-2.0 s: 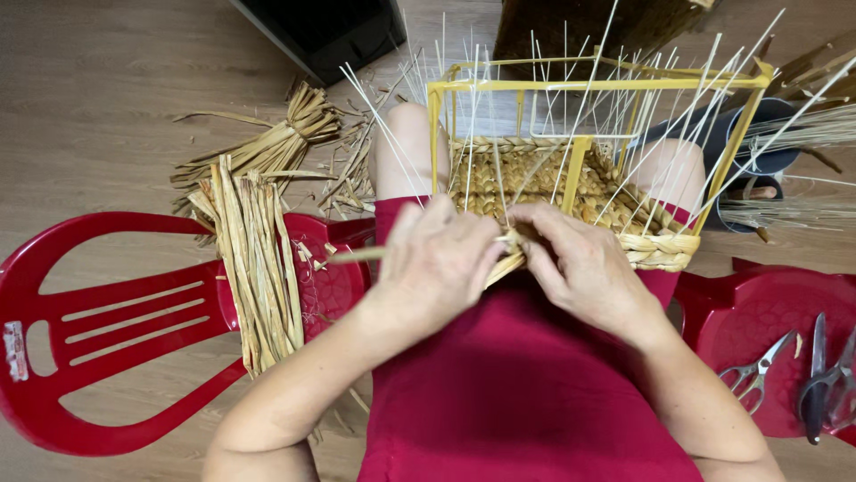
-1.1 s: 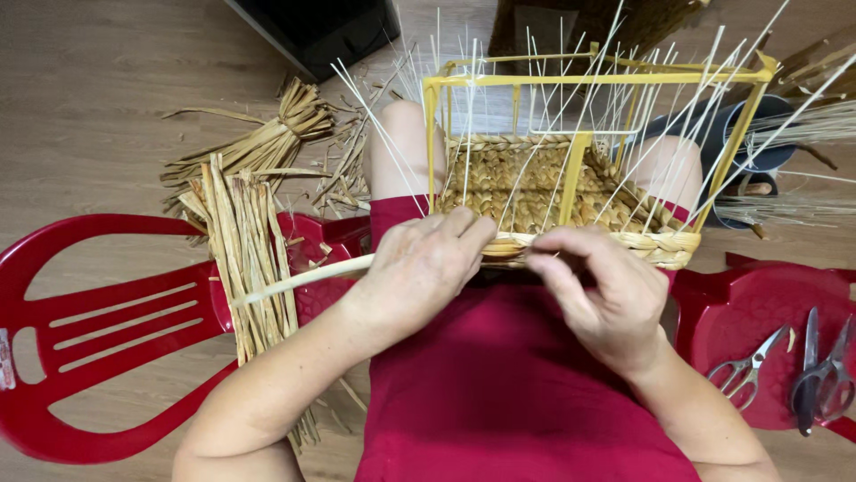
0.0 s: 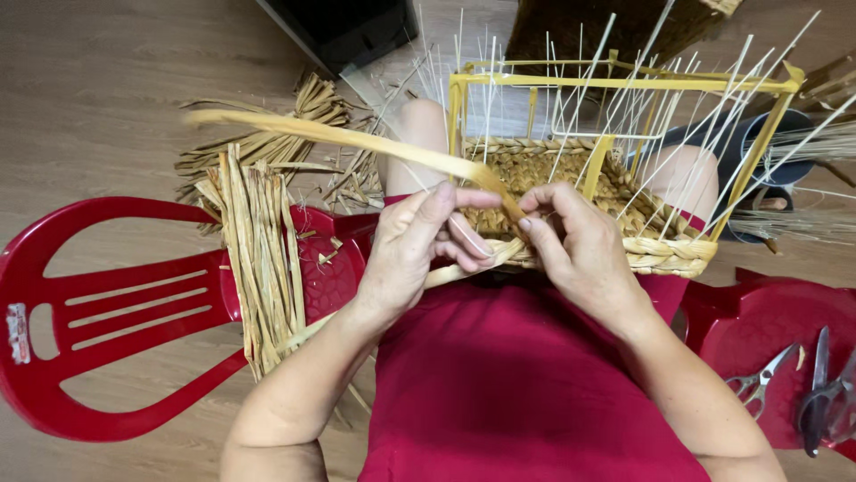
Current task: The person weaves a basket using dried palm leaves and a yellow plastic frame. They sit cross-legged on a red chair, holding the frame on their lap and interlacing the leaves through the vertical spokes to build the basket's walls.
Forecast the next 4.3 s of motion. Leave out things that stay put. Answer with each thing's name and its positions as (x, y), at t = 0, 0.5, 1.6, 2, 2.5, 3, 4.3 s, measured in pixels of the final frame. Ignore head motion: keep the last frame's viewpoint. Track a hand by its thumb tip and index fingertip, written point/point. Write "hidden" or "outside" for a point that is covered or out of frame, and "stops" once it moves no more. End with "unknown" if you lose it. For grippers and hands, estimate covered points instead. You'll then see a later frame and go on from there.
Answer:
tan dried leaf strand: (364, 141) (345, 271) (339, 264) (331, 282) (342, 132) (382, 105) (367, 230)
long pale dried leaf strand: (441, 276) (315, 332) (404, 175) (365, 232) (289, 262) (412, 273) (395, 295)
left hand: (448, 193)/(492, 204) (481, 259)/(483, 222) (490, 260)/(489, 244) (444, 264)/(461, 228) (440, 268)/(425, 229) (436, 200)/(455, 174) (389, 238)/(416, 269)
right hand: (529, 218)/(530, 205) (516, 229)/(513, 218) (494, 224)/(492, 214) (506, 226)/(497, 213) (464, 229)/(467, 210) (467, 224)/(473, 213) (476, 232)/(462, 196)

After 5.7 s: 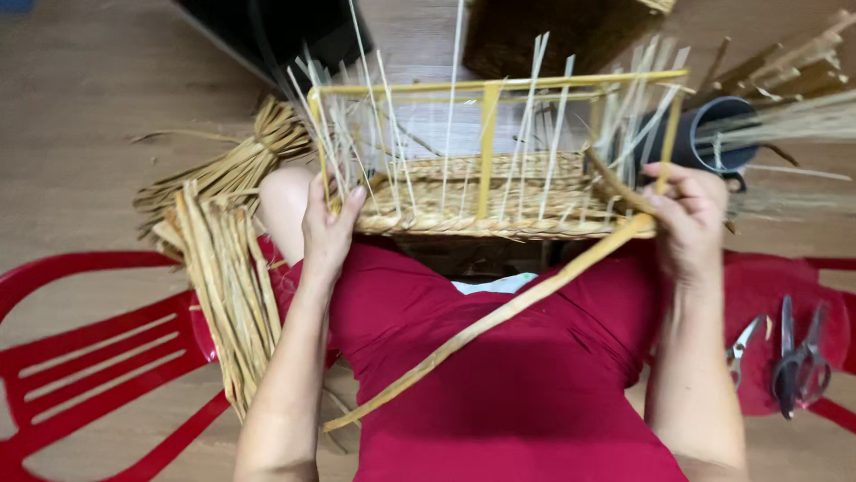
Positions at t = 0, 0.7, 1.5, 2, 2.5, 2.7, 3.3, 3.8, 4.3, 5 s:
tan dried leaf strand: (613, 182) (590, 205) (592, 221) (590, 125) (516, 129) (636, 120) (663, 133) (614, 167) (567, 199) (551, 243)
long pale dried leaf strand: (488, 321) (479, 307) (522, 359) (500, 353) (534, 247) (579, 237) (457, 188) (441, 188) (429, 197) (425, 224)
left hand: (360, 189)/(334, 163) (550, 253)/(555, 248) (584, 226)/(597, 213) (584, 253)/(588, 232) (583, 201)/(590, 205) (615, 188)/(600, 199) (573, 239)/(585, 216) (585, 212)/(576, 196) (575, 215)/(566, 207) (549, 225)/(532, 216)
right hand: (656, 197)/(656, 170) (621, 218)/(625, 196) (622, 227)/(614, 211) (664, 194)/(655, 197) (613, 208)/(611, 203) (622, 204)/(615, 198) (607, 208)/(607, 202) (594, 207)/(594, 201) (593, 214)/(591, 204) (582, 222)/(582, 209)

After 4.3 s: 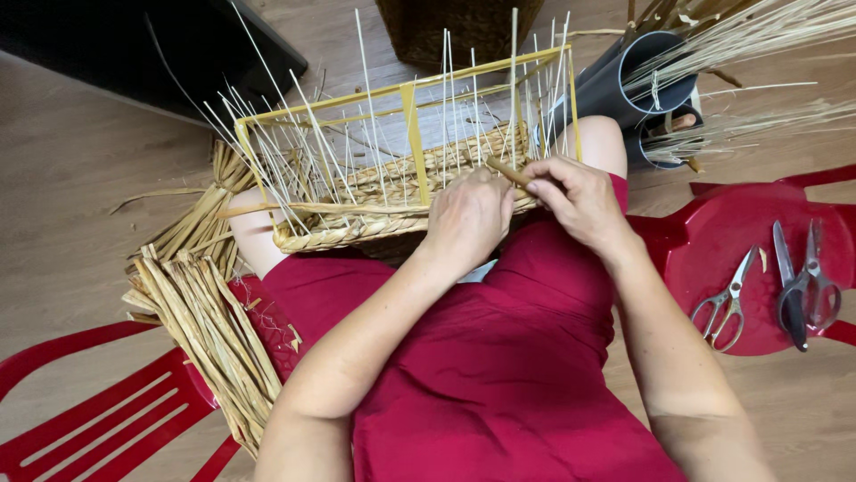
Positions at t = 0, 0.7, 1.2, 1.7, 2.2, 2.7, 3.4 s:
woven basket with yellow frame: (417, 161) (419, 161) (421, 158) (427, 148) (424, 167) (429, 165) (428, 146)
tan dried leaf strand: (508, 173) (502, 221) (497, 218) (502, 210) (501, 220) (472, 215) (472, 215)
long pale dried leaf strand: (358, 209) (362, 236) (372, 226) (364, 226) (326, 241) (316, 236) (316, 236)
silver scissors: (729, 296) (729, 296) (732, 287) (734, 282) (742, 262) (596, 153) (585, 105)
left hand: (512, 189)/(502, 183) (491, 205)/(472, 200) (467, 210)/(464, 197) (474, 211)/(472, 197) (439, 250)/(437, 227) (280, 233)/(260, 213) (305, 210)/(277, 187)
right hand: (533, 183)/(529, 173) (525, 193)/(523, 180) (786, 228)/(789, 219) (722, 290)/(755, 290) (707, 268)/(737, 262) (590, 159)/(612, 132) (586, 127)/(605, 103)

